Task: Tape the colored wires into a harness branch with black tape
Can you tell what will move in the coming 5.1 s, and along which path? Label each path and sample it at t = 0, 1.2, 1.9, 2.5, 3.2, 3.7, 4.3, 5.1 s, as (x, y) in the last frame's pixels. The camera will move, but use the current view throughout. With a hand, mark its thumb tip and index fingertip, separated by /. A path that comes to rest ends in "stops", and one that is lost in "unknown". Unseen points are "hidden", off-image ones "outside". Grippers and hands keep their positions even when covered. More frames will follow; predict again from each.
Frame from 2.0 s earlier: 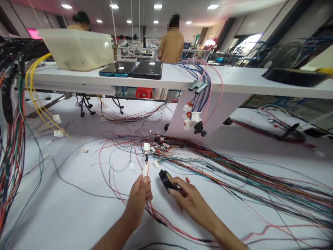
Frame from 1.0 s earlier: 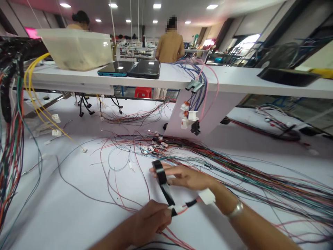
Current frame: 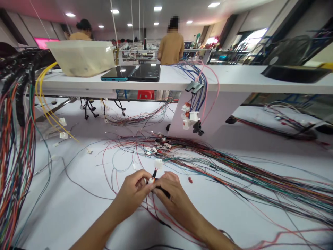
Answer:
black tape roll: (164, 192) (178, 183) (144, 189) (131, 218) (138, 222) (146, 215) (152, 221) (173, 193)
red wire branch with white connector: (151, 181) (135, 183) (121, 191) (118, 214) (118, 194) (118, 194) (125, 172) (119, 180)
left hand: (154, 184)/(153, 182) (142, 183)/(143, 185) (133, 192)/(133, 194) (131, 203)/(133, 205) (133, 193)/(132, 200) (134, 189)/(132, 198) (151, 189)/(155, 189) (151, 186)/(157, 191)
right hand: (154, 186)/(151, 191) (145, 195)/(142, 206) (150, 202)/(147, 200) (139, 194)/(136, 188) (151, 211)/(135, 202) (155, 210)/(146, 209) (153, 213)/(145, 206) (172, 191)/(169, 183)

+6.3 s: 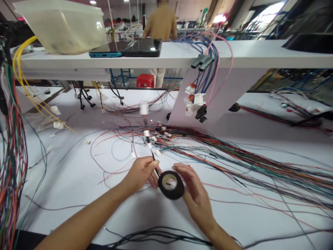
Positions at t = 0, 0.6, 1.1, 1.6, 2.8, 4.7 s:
black tape roll: (171, 185) (163, 181) (186, 170) (191, 172) stops
red wire branch with white connector: (149, 142) (138, 197) (121, 167) (105, 192) (113, 175) (113, 175)
dark wire branch with black connector: hidden hidden hidden (110, 188) (123, 192) (124, 180)
left hand: (162, 160)/(161, 171) (148, 186)/(155, 187) (137, 178)/(144, 182) (109, 200)/(120, 207) (90, 225)/(98, 225) unknown
right hand: (178, 184)/(175, 173) (156, 175)/(156, 186) (183, 169)/(178, 159) (105, 184)/(110, 191) (124, 200)/(125, 204) (120, 179)/(118, 181)

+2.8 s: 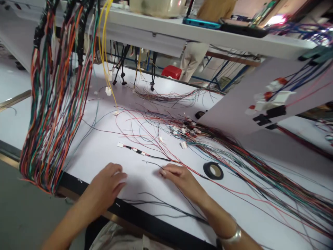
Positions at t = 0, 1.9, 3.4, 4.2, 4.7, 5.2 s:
dark wire branch with black connector: (159, 166) (158, 156) (143, 164) (146, 164) (148, 162) (140, 163)
right hand: (161, 172)/(158, 177) (157, 154)/(151, 156) (143, 162)/(147, 170) (149, 162)/(150, 169) (157, 179)/(154, 177) (209, 208)/(205, 189)

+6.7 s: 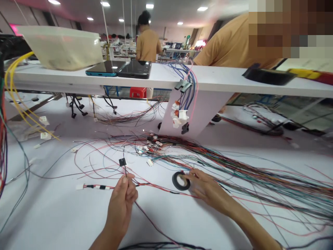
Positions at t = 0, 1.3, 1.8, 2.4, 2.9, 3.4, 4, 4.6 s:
black tape roll: (181, 181) (148, 183) (149, 185) (145, 176) (143, 197) (137, 198) (128, 199) (124, 198)
dark wire branch with black connector: (126, 176) (139, 186) (141, 185) (154, 205) (124, 188) (118, 197) (104, 199) (100, 208)
left hand: (126, 176)/(133, 178) (139, 184)/(143, 200) (136, 181)/(146, 199) (151, 203)/(145, 232) (127, 190)/(131, 184) (116, 205)/(126, 201) (100, 194)/(105, 208) (91, 205)/(102, 204)
right hand: (193, 186)/(184, 178) (149, 189)/(147, 192) (152, 189)/(149, 194) (152, 182)/(143, 183) (153, 203)/(145, 202) (113, 192)/(109, 193) (123, 195)/(119, 189) (131, 200)/(127, 191)

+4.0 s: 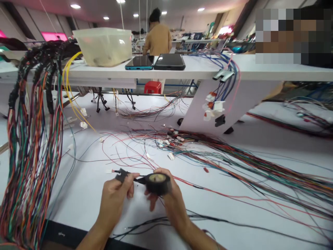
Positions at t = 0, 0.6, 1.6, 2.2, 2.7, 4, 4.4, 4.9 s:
black tape roll: (158, 183) (151, 183) (160, 209) (152, 200) (151, 196) (161, 195) (173, 185) (171, 186)
dark wire branch with black connector: (137, 180) (133, 186) (132, 184) (131, 172) (132, 173) (131, 181) (129, 178) (135, 173)
left hand: (134, 174)/(138, 187) (130, 181)/(137, 183) (148, 182)/(154, 184) (143, 172)/(148, 178) (141, 171)/(147, 176) (162, 185)/(169, 182) (162, 183)/(169, 183) (163, 179)/(171, 179)
right hand: (154, 178)/(148, 174) (158, 185)/(153, 177) (163, 199)/(155, 193) (169, 204)/(152, 197) (169, 209)/(151, 200) (176, 198)/(166, 184) (183, 189)/(179, 179) (184, 197)/(176, 180)

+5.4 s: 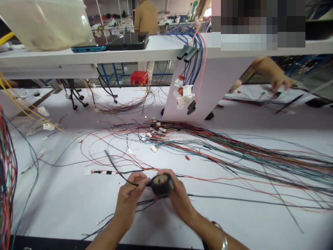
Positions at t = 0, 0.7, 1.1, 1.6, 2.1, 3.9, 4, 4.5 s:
black tape roll: (162, 184) (153, 187) (155, 189) (190, 176) stops
dark wire branch with black connector: (122, 176) (111, 182) (107, 193) (101, 193) (101, 197) stops
loose black wire: hidden hidden hidden (121, 210) (121, 210) hidden (68, 226) (99, 220)
left hand: (145, 180)/(151, 181) (143, 181)/(148, 193) (144, 196)/(150, 183) (113, 186)/(119, 186) (67, 220)/(74, 211) unknown
right hand: (160, 180)/(156, 175) (151, 184)/(147, 184) (149, 183)/(154, 195) (185, 172)/(183, 161) (147, 196)/(149, 202) (140, 188)/(139, 189) (142, 172)/(141, 175) (142, 168)/(143, 171)

